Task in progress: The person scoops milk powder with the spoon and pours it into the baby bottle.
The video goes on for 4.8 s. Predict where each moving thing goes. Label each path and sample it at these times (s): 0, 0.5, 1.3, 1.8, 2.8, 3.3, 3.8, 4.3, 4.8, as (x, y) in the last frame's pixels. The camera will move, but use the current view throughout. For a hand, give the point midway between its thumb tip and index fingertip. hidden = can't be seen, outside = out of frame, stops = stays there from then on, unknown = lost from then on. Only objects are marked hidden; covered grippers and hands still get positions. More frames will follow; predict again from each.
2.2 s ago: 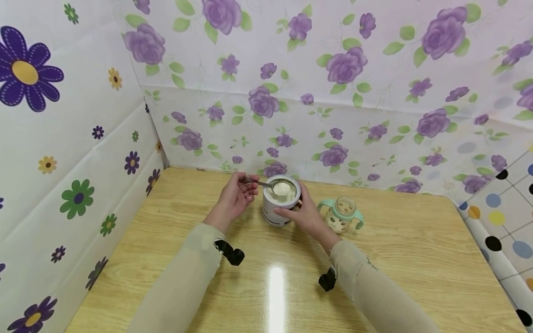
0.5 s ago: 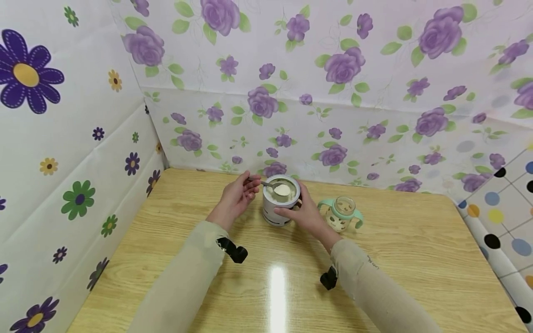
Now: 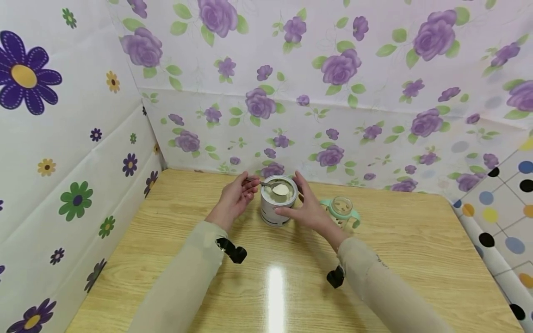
small metal spoon: (267, 185) (266, 182) (264, 178) (276, 169) (326, 188) (331, 190) (335, 197) (338, 201) (338, 202)
left hand: (250, 174) (248, 173) (245, 167) (256, 159) (309, 173) (320, 174) (329, 180) stops
right hand: (284, 188) (322, 184) (330, 202) stops

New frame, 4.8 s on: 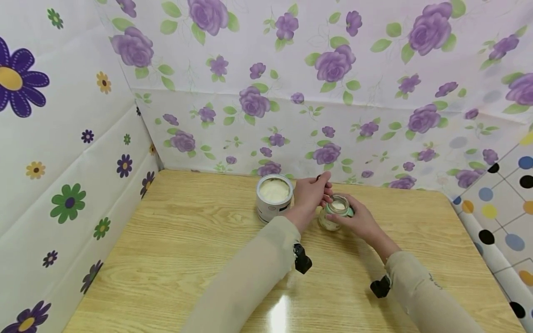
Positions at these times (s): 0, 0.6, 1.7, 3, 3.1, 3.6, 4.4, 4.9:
small metal spoon: (334, 201) (334, 200) (330, 193) (329, 192) (327, 189) (293, 166) (261, 176) (263, 179)
left hand: (327, 179) (326, 182) (324, 181) (320, 177) (319, 174) (283, 150) (256, 165) (257, 166)
right hand: (325, 203) (325, 203) (324, 203) (324, 203) (324, 203) (324, 203) (330, 198) (295, 185)

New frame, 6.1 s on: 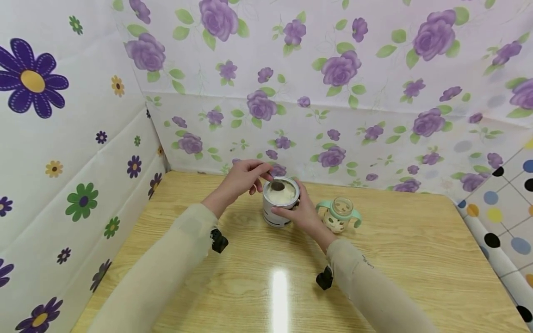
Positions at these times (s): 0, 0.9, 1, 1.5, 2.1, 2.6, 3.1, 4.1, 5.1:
small metal spoon: (272, 180) (273, 178) (271, 179) (266, 184) (265, 189) (266, 189) (266, 185) stops
left hand: (269, 168) (267, 170) (266, 170) (262, 175) (260, 179) (259, 177) (256, 173) (255, 171) (252, 171)

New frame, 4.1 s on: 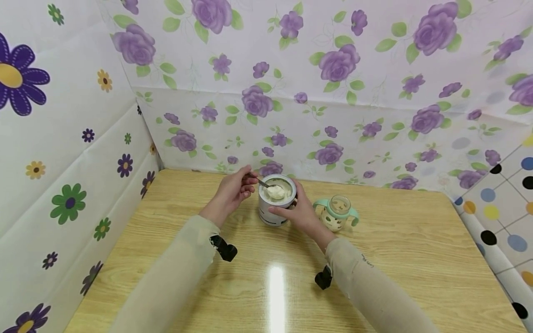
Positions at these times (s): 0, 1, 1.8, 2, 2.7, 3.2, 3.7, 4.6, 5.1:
small metal spoon: (262, 183) (261, 180) (261, 183) (263, 182) (262, 183) (263, 180) (261, 177) (281, 170) (313, 175)
left hand: (251, 170) (248, 169) (248, 170) (248, 170) (247, 171) (247, 169) (245, 165) (262, 157) (296, 162)
right hand: (276, 190) (276, 190) (276, 190) (276, 190) (279, 188) (308, 179) (334, 195) (327, 204) (326, 204)

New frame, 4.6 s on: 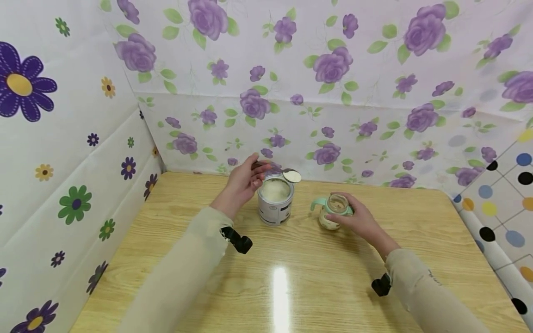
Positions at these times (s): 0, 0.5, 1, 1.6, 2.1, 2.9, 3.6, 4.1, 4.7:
small metal spoon: (278, 170) (309, 175) (327, 183) (332, 190) stops
left hand: (260, 158) (293, 162) (313, 169) (323, 174) (328, 176) (327, 180) (325, 182) (326, 178) (324, 184)

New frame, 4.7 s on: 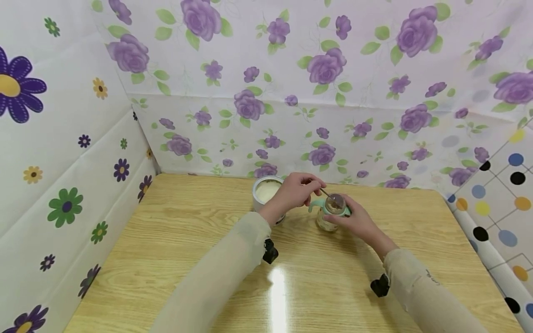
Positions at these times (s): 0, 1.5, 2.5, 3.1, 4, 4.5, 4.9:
small metal spoon: (327, 194) (259, 176) (256, 183) (259, 184) (269, 189) (267, 193) (262, 193)
left hand: (319, 185) (253, 166) (251, 175) (253, 172) (261, 178) (259, 181) (251, 180)
right hand: (322, 204) (325, 183) (277, 192) (270, 191) stops

